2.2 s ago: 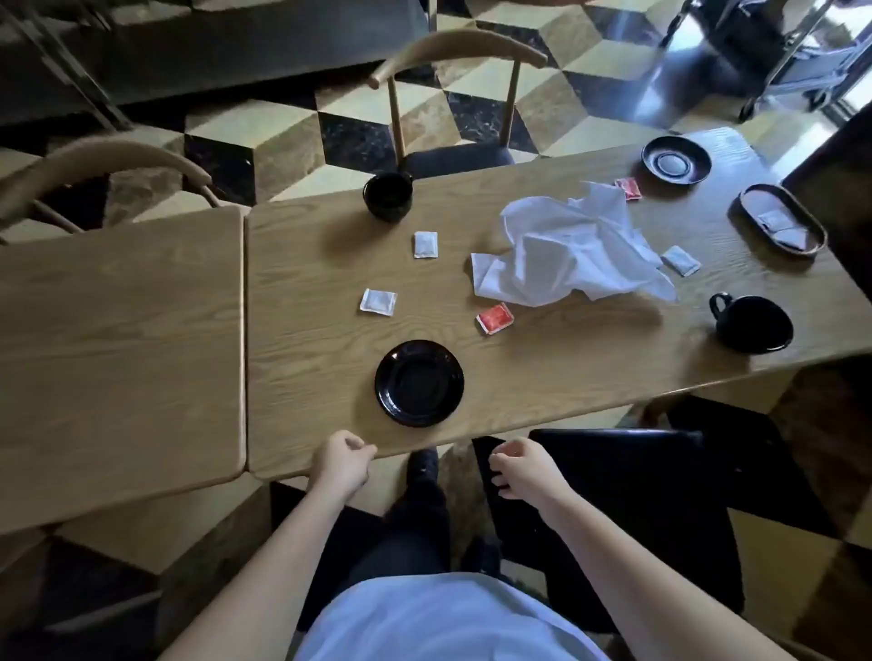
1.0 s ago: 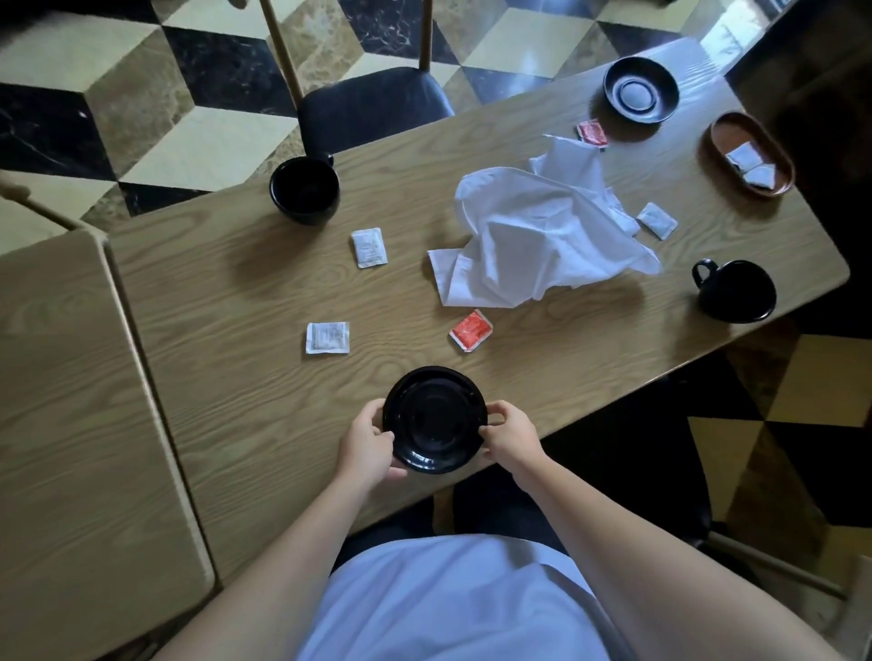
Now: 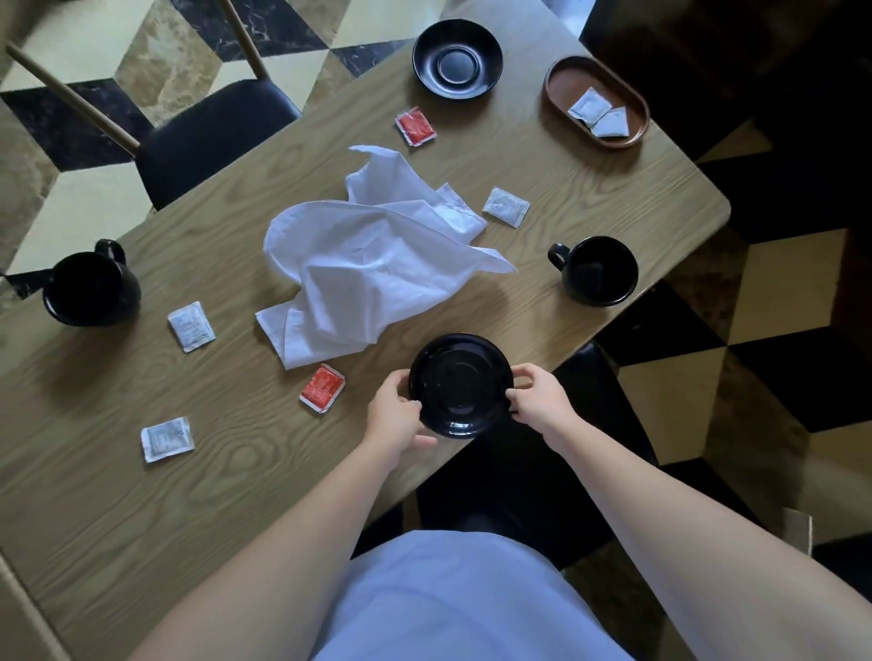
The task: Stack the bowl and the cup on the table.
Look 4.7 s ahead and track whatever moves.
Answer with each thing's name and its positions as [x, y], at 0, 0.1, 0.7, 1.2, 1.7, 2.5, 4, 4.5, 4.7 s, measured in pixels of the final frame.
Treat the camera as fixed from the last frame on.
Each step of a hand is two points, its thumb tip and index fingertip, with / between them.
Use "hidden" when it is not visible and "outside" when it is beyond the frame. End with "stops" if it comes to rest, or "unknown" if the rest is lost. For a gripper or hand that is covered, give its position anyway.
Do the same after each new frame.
matte black saucer: [458, 60] [458, 60] [458, 60] [458, 60] [458, 63] [275, 125] [281, 150] stops
black cup: [599, 271] [599, 271] [599, 271] [599, 271] [599, 271] [599, 271] [599, 271] [599, 271] [581, 279]
left hand: [413, 406]/[416, 373] [412, 406]/[416, 374] [419, 357]/[403, 371] [403, 86]/[405, 78] [418, 79]/[420, 53] [244, 164]/[230, 135] [531, 276]/[524, 271] [576, 271]/[563, 262] [558, 280]/[529, 295]
right hand: [511, 394]/[503, 376] [510, 393]/[503, 375] [508, 388]/[516, 379] [489, 111]/[491, 112] [490, 83]/[494, 69] [324, 127]/[324, 126] [553, 298]/[548, 297] [604, 290]/[604, 294] [599, 299]/[589, 290]

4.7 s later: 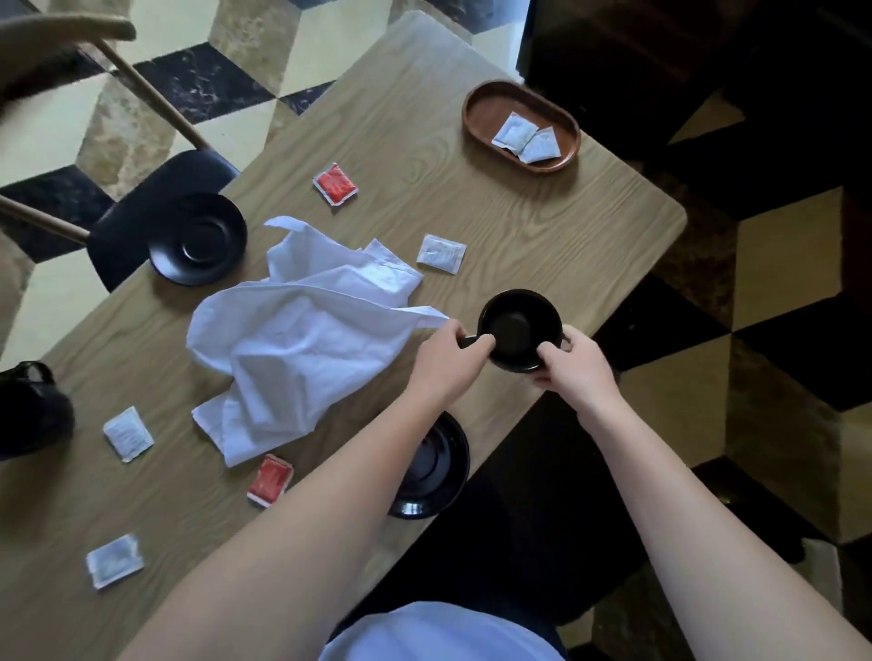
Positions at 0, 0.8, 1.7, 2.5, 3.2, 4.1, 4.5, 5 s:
black cup: [519, 330] [417, 456] [416, 465] stops
black cup: [30, 412] [30, 412] [30, 412] [30, 412] [116, 254] [182, 227] stops
left hand: [491, 338]/[466, 356] [390, 487]/[369, 530] [278, 484]/[311, 494] [14, 450]/[4, 466] [98, 289]/[91, 269] [159, 255]/[158, 238] [122, 248]/[120, 243] [260, 294]/[269, 293]
right hand: [543, 348]/[532, 338] [448, 455]/[435, 462] [409, 404]/[428, 407] [36, 391]/[68, 370] [147, 253]/[141, 261] [205, 229]/[205, 236] [188, 225]/[216, 231] [326, 297]/[328, 293]

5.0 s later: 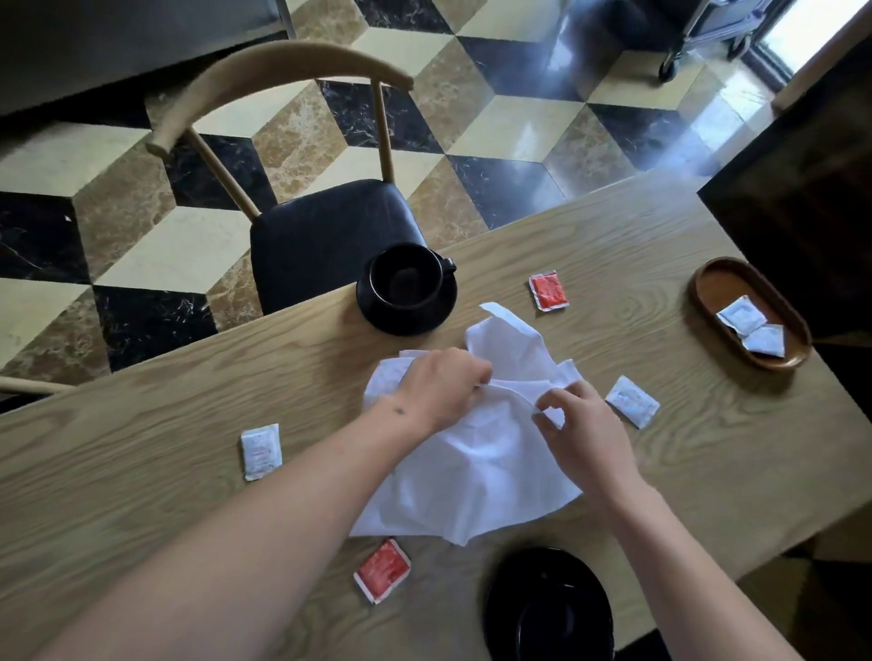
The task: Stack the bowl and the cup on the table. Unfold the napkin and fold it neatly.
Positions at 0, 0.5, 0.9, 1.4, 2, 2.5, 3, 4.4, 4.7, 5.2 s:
white cloth napkin: [470, 457] [502, 467] [414, 576] outside outside outside outside outside [27, 543] [227, 599]
left hand: [475, 382]/[478, 382] [464, 490]/[468, 497] [302, 613]/[282, 641] outside outside outside outside unknown
right hand: [536, 414]/[538, 409] [584, 480]/[576, 486] [546, 537]/[576, 575] outside outside outside outside outside [248, 554]/[236, 546] outside

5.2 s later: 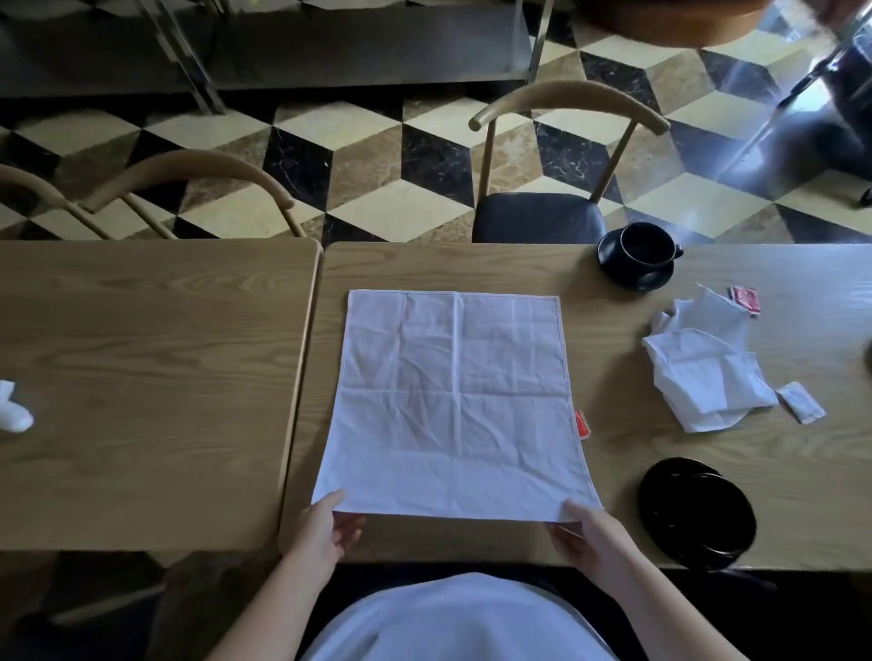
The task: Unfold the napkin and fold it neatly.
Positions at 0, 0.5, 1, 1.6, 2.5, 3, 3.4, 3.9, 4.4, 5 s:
white cloth napkin: [455, 402] [453, 395] [449, 363] [457, 345] [454, 345] [455, 352] [455, 354] [454, 360] [444, 335] [452, 324]
left hand: [348, 495]/[348, 499] [330, 470]/[313, 468] [334, 349]/[335, 355] [358, 304]/[354, 312] [422, 369]/[424, 336] [389, 391]/[386, 361] [376, 392]/[369, 364] [535, 414]/[533, 417] [499, 355]/[516, 372] [377, 314]/[387, 314]
right hand: [557, 515]/[551, 507] [588, 459]/[598, 453] [583, 338]/[579, 346] [556, 304]/[564, 316] [435, 378]/[438, 349] [483, 397]/[487, 366] [543, 390]/[547, 362] [534, 317]/[537, 299] [487, 299]/[494, 306] [524, 265]/[516, 275]

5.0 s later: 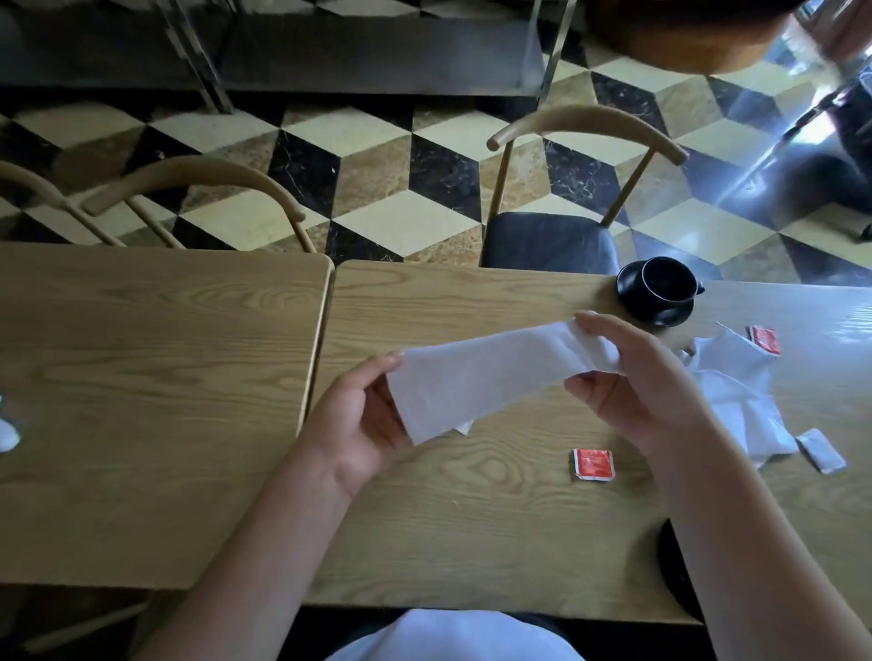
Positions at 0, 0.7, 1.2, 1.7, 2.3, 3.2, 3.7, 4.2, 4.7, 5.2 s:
white cloth napkin: [490, 375] [511, 235] [459, 409] [461, 411] [454, 441] [452, 383] stops
left hand: [408, 359]/[417, 357] [412, 212]/[418, 173] [402, 536]/[406, 520] [413, 512]/[412, 521] [393, 525]/[391, 502] [406, 332]/[398, 336] [448, 427]/[444, 385] [415, 428]/[420, 396] [386, 409]/[359, 392] [401, 429]/[396, 433]
right hand: [570, 316]/[565, 328] [599, 218]/[601, 220] [515, 517]/[523, 516] [499, 503]/[505, 509] [526, 543]/[540, 533] [501, 336]/[514, 345] [464, 417]/[471, 374] [476, 437]/[479, 385] [507, 410]/[526, 379] [497, 432]/[512, 444]

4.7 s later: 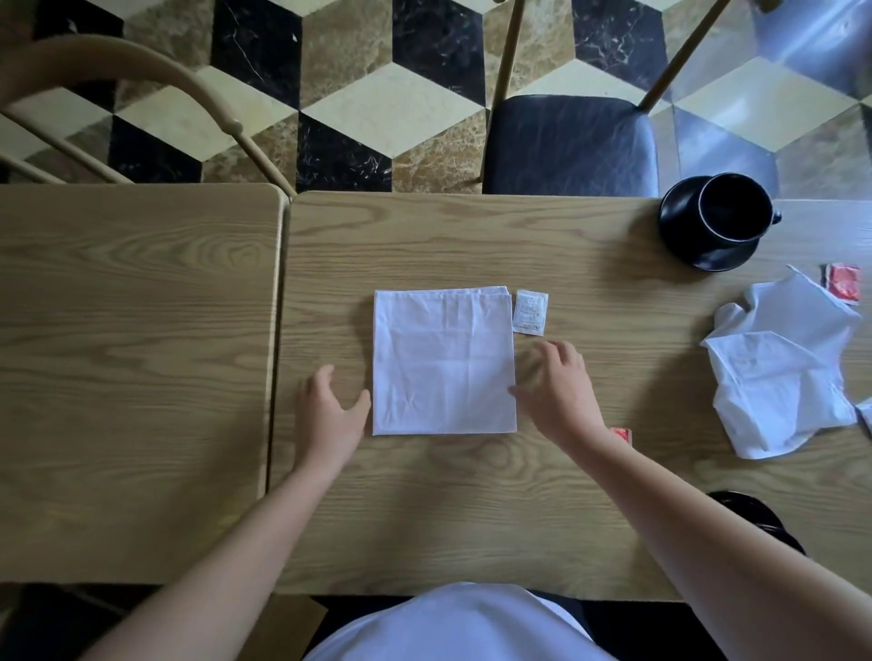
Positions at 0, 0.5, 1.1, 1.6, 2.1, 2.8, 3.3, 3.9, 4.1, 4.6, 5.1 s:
white cloth napkin: [444, 361] [443, 361] [440, 383] [441, 378] [440, 373] [440, 370] [440, 373] [438, 377] [436, 377] [471, 391] [464, 401]
left hand: [364, 394]/[332, 372] [384, 417]/[378, 424] [362, 415]/[372, 414] [376, 357]/[370, 362] [374, 347]/[365, 356] [418, 390]/[416, 392] [370, 397]/[362, 393] [470, 414]/[477, 419] [485, 409]/[491, 415] [445, 420]/[439, 413] [441, 419]/[449, 408]
right hand: [510, 389]/[534, 348] [497, 415]/[515, 431] [510, 408]/[509, 410] [506, 356]/[507, 370] [502, 341]/[507, 356] [439, 398]/[446, 396] [491, 404]/[498, 399] [471, 364]/[478, 337] [459, 367]/[466, 354] [490, 422]/[495, 427] [491, 422]/[483, 410]

